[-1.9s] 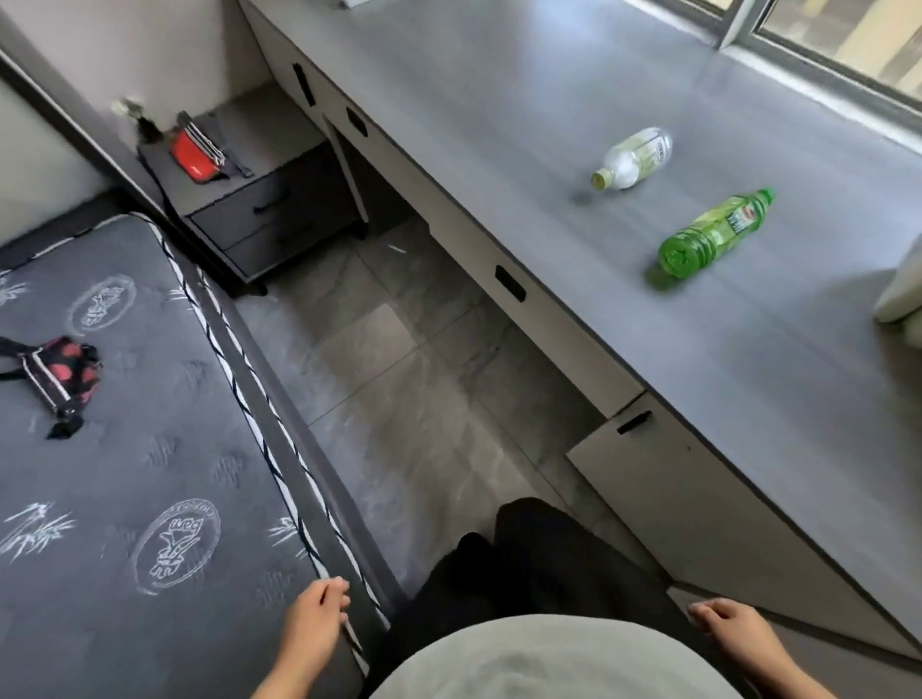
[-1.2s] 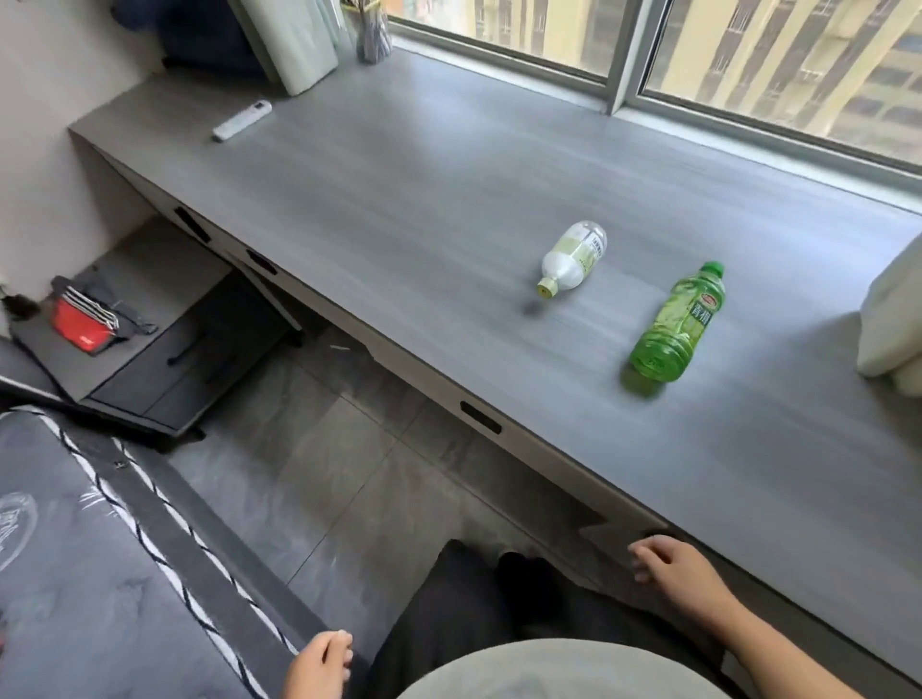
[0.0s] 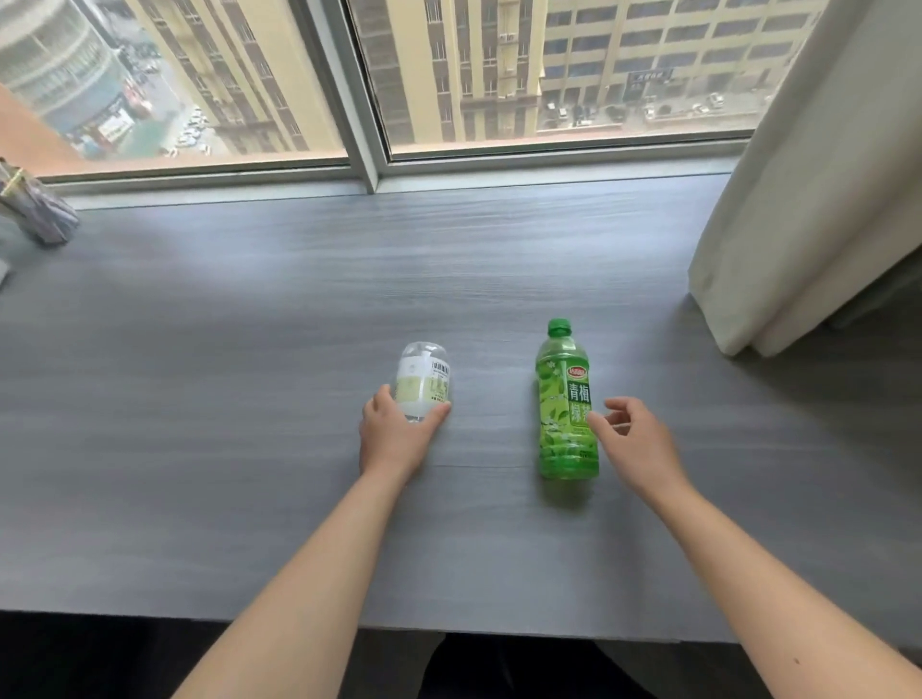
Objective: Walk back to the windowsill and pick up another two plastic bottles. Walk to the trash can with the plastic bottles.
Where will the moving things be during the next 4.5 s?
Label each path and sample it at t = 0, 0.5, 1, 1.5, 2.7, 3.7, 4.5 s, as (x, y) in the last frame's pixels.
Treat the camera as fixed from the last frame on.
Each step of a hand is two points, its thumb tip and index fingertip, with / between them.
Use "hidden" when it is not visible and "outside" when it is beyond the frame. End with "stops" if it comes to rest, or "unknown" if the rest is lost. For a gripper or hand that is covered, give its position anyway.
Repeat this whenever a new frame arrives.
small clear bottle with pale label: (422, 388) (425, 387) (414, 413) (425, 468) outside outside outside
green plastic tea bottle: (566, 405) (566, 405) (562, 404) (590, 464) outside outside outside
left hand: (445, 403)/(384, 385) (450, 401)/(405, 390) (439, 428)/(398, 414) (448, 493)/(410, 456) outside outside outside
right hand: (587, 413)/(602, 404) (550, 401)/(600, 388) (525, 407)/(580, 404) (558, 466)/(566, 461) outside outside outside

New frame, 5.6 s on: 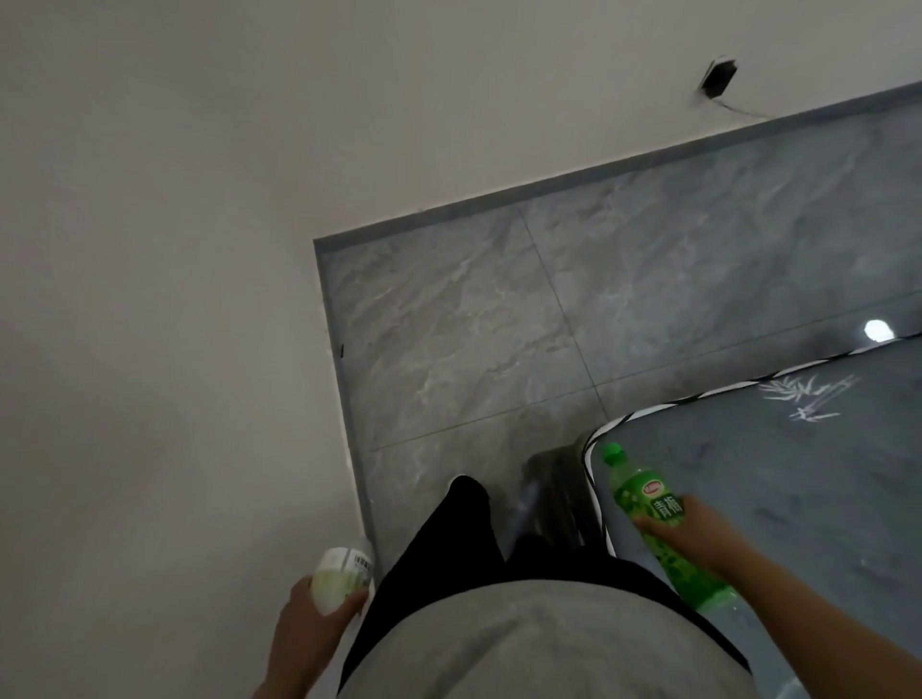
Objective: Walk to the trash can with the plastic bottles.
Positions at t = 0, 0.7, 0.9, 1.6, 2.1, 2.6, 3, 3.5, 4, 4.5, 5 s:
small clear bottle with pale label: (340, 578) (374, 332) (376, 294) (488, 133) (544, 94) (662, 41) (730, 45) (792, 21) outside outside outside
green plastic tea bottle: (666, 527) (659, 396) (655, 343) (646, 313) (718, 246) (731, 234) (832, 217) outside outside outside outside
left hand: (369, 592)/(326, 583) (393, 347)/(362, 339) (396, 306)/(365, 303) (492, 144)/(480, 138) (549, 107)/(542, 103) (661, 50)/(651, 45) (730, 54)/(718, 49) (803, 28)/(774, 28) outside outside outside
right hand: (632, 522)/(666, 517) (631, 386)/(654, 401) (627, 327)/(652, 346) (625, 293)/(634, 319) (709, 216)/(721, 259) (729, 205)/(726, 251) (831, 187)/(826, 234) outside/(920, 206) outside outside outside

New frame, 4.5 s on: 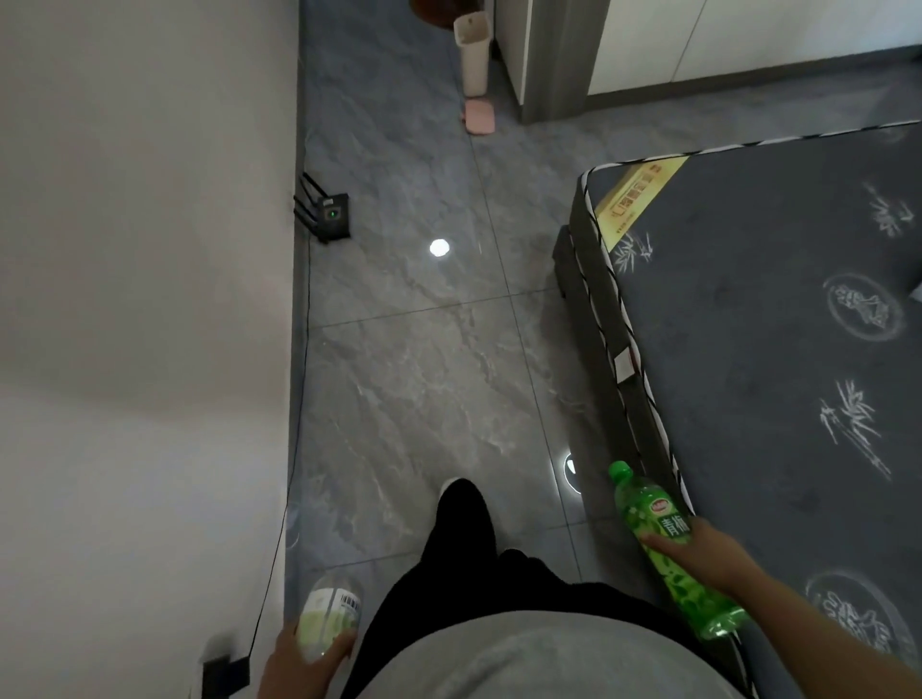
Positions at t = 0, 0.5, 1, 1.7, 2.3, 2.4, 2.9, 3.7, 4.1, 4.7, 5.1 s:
small clear bottle with pale label: (329, 617) (332, 390) (342, 323) (338, 161) (342, 137) (340, 121) (345, 30) outside outside outside outside
green plastic tea bottle: (676, 552) (638, 461) (599, 304) (566, 224) (541, 109) (535, 106) (523, 73) (499, 5) outside outside outside
left hand: (364, 640)/(325, 627) (354, 408)/(326, 405) (369, 332)/(342, 344) (356, 177)/(336, 178) (355, 140)/(338, 160) (358, 122)/(337, 145) (359, 41)/(341, 49) outside/(338, 17) outside outside outside
right hand: (636, 536)/(675, 539) (604, 456)/(636, 466) (571, 294)/(602, 306) (543, 218)/(570, 236) (520, 100)/(546, 116) (515, 97)/(540, 113) (505, 67)/(526, 87) outside/(503, 16) outside/(493, 1) outside outside

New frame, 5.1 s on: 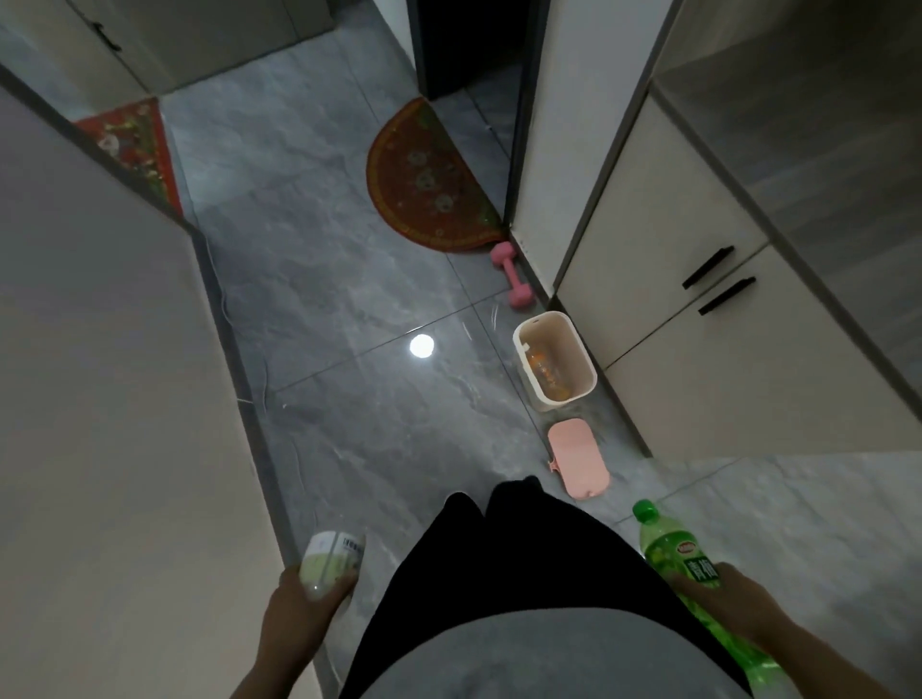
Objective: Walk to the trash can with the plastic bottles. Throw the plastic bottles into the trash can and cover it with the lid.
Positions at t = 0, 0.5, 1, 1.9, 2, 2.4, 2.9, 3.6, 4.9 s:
small clear bottle with pale label: (330, 562) (323, 452) (318, 356) (463, 304) (481, 304) (530, 329) (555, 357) (557, 348) (557, 348)
green plastic tea bottle: (699, 588) (631, 460) (585, 455) (516, 412) (519, 402) (517, 379) (532, 381) (549, 356) (542, 360)
left hand: (365, 570)/(333, 581) (358, 456)/(328, 456) (334, 358)/(314, 357) (464, 310)/(468, 287) (483, 308)/(488, 287) (523, 328)/(537, 312) (541, 353)/(569, 346) (538, 319)/(555, 321) (529, 317)/(544, 321)
right hand: (667, 575)/(702, 587) (604, 449)/(635, 463) (562, 439)/(597, 462) (503, 390)/(534, 422) (509, 381)/(537, 411) (511, 365)/(535, 386) (519, 373)/(546, 382) (537, 360)/(562, 358) (547, 375)/(562, 369)

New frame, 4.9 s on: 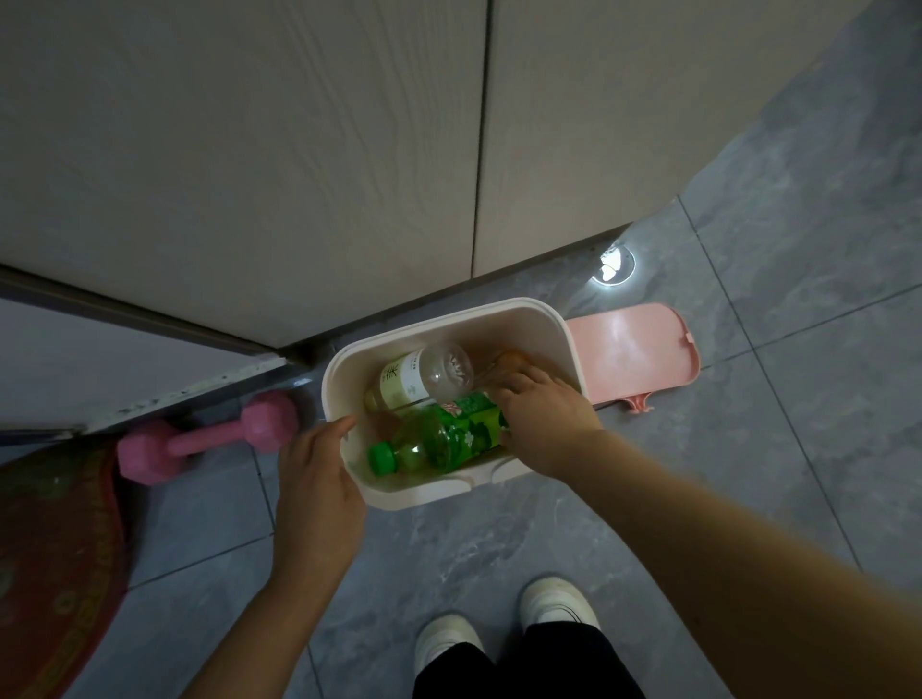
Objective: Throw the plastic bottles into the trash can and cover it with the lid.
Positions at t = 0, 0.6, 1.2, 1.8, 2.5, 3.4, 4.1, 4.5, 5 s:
pink trash can lid: (632, 353) (632, 353) (632, 353) (640, 355) (740, 346) (462, 397) (456, 403) stops
left hand: (328, 465)/(346, 415) (344, 444)/(346, 408) (333, 423)/(333, 397) (326, 422)/(340, 396) (341, 441)/(353, 424) (338, 453)/(353, 421) (340, 448)/(348, 436) (338, 453)/(342, 432) (339, 454)/(341, 423)
right hand: (496, 423)/(478, 379) (615, 384)/(612, 367) (589, 414)/(585, 409) (619, 398)/(620, 394) (820, 389)/(819, 380) (561, 415)/(564, 376) (550, 423)/(581, 367) (540, 419)/(579, 352) (533, 418)/(575, 352)

